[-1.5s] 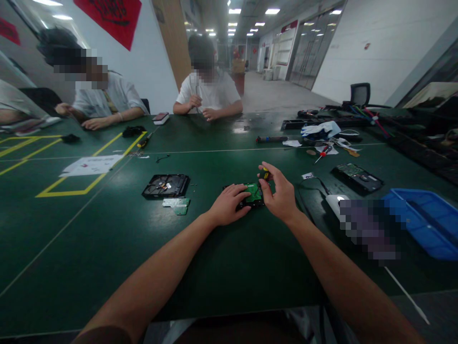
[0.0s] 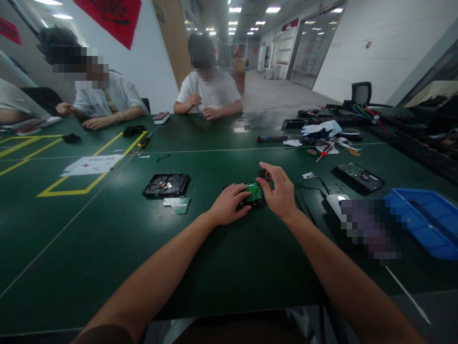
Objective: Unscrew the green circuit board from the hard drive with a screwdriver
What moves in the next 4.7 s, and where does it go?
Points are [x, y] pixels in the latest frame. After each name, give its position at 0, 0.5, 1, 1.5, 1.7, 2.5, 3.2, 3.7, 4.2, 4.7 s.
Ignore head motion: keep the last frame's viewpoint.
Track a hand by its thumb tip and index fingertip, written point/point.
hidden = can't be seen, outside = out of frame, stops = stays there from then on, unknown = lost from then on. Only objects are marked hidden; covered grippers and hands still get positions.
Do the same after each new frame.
right hand: [261, 178]/[259, 164] [257, 179]/[267, 166] [258, 180]/[262, 168] [260, 178]/[266, 166] [259, 180]/[263, 167] [259, 181]/[262, 167] [262, 179]/[260, 166] [258, 180]/[263, 167] [261, 181]/[261, 166] [259, 180]/[268, 168]

